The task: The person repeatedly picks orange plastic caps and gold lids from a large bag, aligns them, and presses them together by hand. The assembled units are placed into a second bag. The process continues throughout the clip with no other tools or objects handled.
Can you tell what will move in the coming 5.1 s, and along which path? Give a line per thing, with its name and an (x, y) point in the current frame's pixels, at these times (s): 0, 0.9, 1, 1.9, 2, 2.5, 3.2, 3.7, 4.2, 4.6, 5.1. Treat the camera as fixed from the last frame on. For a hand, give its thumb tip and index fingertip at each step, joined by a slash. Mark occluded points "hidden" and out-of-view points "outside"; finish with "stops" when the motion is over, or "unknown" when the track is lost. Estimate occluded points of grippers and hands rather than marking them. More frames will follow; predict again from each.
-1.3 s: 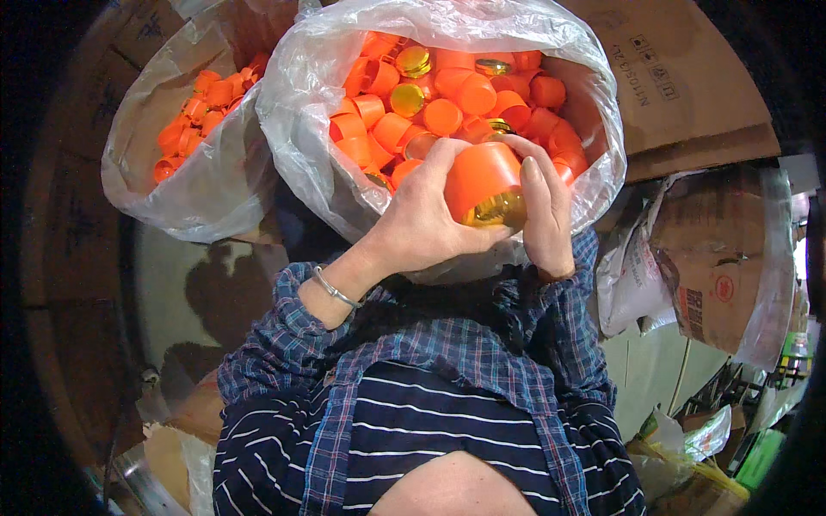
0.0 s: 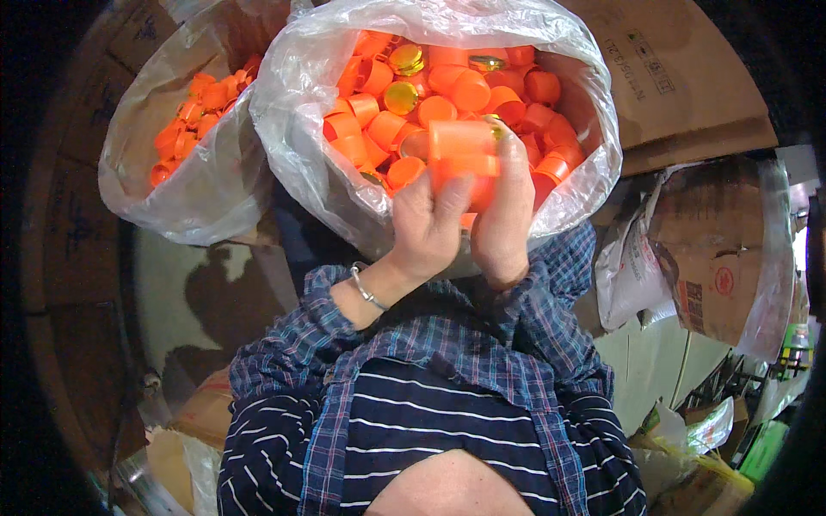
orange cap with gold lid: (463, 161) (260, 111) (178, 84) hidden hidden hidden hidden hidden hidden hidden hidden
orange plastic cap: hidden hidden hidden (496, 111) (499, 107) (429, 149) (453, 203) (493, 172) (469, 176) (470, 172) (469, 147)
gold lid: hidden hidden hidden (459, 162) (451, 154) (514, 157) (499, 199) (529, 161) (499, 183) (501, 164) (502, 137)
left hand: (449, 151)/(471, 140) (208, 91)/(232, 83) (160, 68)/(158, 71) (494, 103)/(501, 95) (495, 94)/(506, 87) (428, 127)/(452, 123) (480, 219)/(493, 178) (463, 165)/(474, 148) (445, 151)/(474, 145) (450, 142)/(475, 138) (441, 129)/(466, 124)
right hand: (482, 153)/(490, 126) (404, 168)/(412, 103) (450, 144)/(453, 112) (472, 175)/(461, 167) (465, 175)/(458, 167) (540, 151)/(522, 127) (469, 230)/(502, 146) (536, 157)/(515, 132) (503, 164)/(507, 132) (491, 164)/(507, 128) (490, 144)/(504, 115)

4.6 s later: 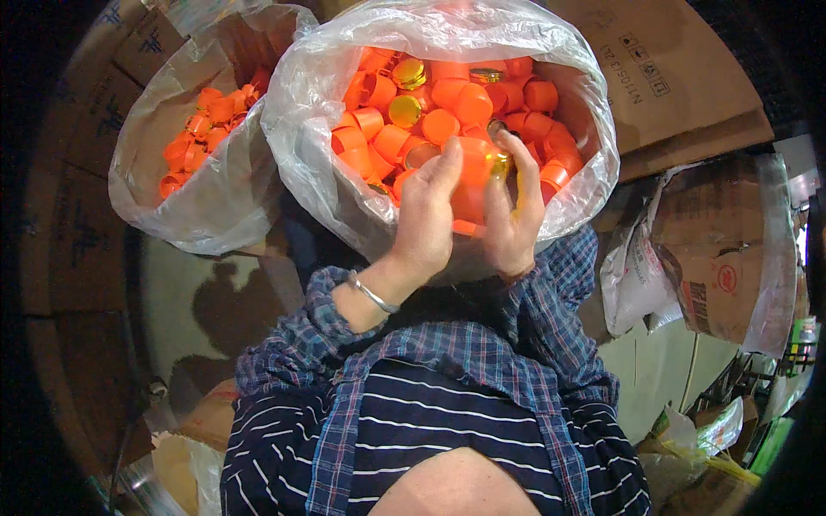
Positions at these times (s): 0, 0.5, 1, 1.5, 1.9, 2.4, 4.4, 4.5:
orange plastic cap: (471, 181) (470, 157) (455, 163) (477, 192) (464, 200) (466, 208) (228, 59) (199, 65)
gold lid: (501, 172) (501, 146) (479, 171) (481, 209) (460, 219) (462, 226) (257, 66) (225, 68)
left hand: (451, 152)/(475, 148) (443, 139)/(466, 134) (445, 121)/(465, 123) (502, 164)/(485, 181) (497, 182)/(480, 193) (506, 194)/(491, 207) (217, 47)/(225, 46) (173, 49)/(177, 50)
right hand: (491, 172)/(505, 137) (490, 153)/(503, 125) (490, 172)/(508, 144) (511, 232)/(519, 219) (516, 223)/(522, 220) (499, 220)/(513, 215) (535, 148)/(526, 151) (539, 148)/(532, 154)

